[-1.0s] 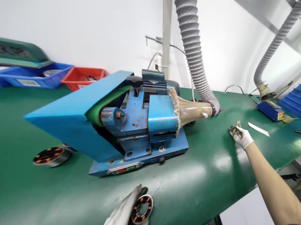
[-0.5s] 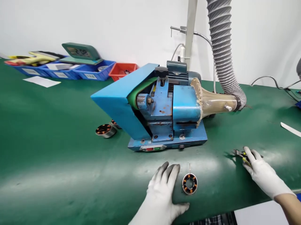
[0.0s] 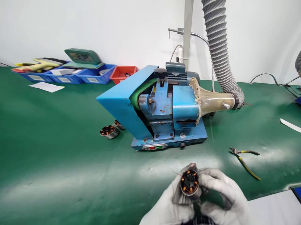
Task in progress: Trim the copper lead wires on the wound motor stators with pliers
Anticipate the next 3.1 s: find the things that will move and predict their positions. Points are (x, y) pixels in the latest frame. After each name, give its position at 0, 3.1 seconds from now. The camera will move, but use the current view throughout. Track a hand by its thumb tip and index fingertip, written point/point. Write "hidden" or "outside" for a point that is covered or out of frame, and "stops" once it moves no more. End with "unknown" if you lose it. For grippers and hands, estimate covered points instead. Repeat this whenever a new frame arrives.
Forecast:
yellow-handled cutting pliers: (243, 159) (235, 198)
copper-wound motor stator: (190, 183) (187, 218)
left hand: (203, 205)/(196, 170) (199, 202)/(198, 199)
right hand: (205, 203)/(203, 182) (232, 212)/(226, 217)

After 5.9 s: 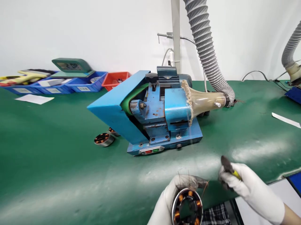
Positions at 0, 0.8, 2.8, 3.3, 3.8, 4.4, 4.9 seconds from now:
yellow-handled cutting pliers: (231, 171) (245, 152) stops
copper-wound motor stator: (187, 208) (201, 185) hidden hidden hidden hidden hidden
copper-wound motor stator: (104, 139) (104, 139) (104, 139) (95, 146) (150, 180) (188, 180) (189, 181)
left hand: (187, 183)/(194, 188) (205, 183)/(201, 165) unknown
right hand: (218, 173)/(222, 187) (206, 184)/(206, 164) (216, 124)/(216, 123) unknown

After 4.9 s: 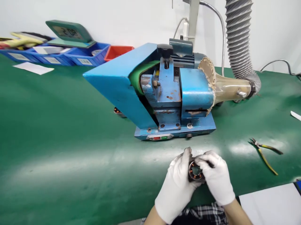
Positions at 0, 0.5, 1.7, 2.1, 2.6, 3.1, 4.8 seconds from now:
copper-wound motor stator: (196, 171) (196, 171) (203, 169) (193, 170) (200, 187) (199, 177) (203, 169)
left hand: (196, 177)/(189, 148) (200, 181)/(193, 151) (203, 170)/(205, 174) (198, 182)/(197, 162) (196, 187)/(209, 169) (203, 185)/(209, 165) (201, 170)/(204, 171)
right hand: (200, 160)/(196, 163) (227, 154)/(224, 154) (219, 170)/(212, 167) (213, 168)/(201, 164) (214, 173)/(220, 186) (218, 169)/(214, 160) unknown

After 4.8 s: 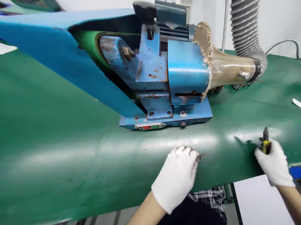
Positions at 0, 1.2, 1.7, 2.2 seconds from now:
yellow-handled cutting pliers: hidden (211, 176) (230, 152) (284, 99)
copper-wound motor stator: (197, 159) (198, 159) (193, 159) (188, 158)

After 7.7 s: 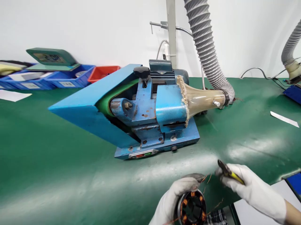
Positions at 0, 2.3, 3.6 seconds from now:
yellow-handled cutting pliers: (230, 173) (220, 190) (239, 161)
right hand: (224, 177)/(218, 171) (206, 196)/(213, 206) (198, 199)/(210, 175)

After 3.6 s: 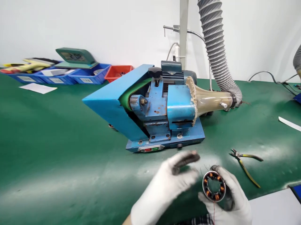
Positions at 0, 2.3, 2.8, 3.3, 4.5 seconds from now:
copper-wound motor stator: (113, 128) (105, 131) (162, 190) (171, 186) (171, 186)
left hand: (199, 171)/(196, 162) (104, 131)/(105, 128) (166, 198)/(166, 171) (179, 195)/(177, 171) (183, 196)/(181, 173)

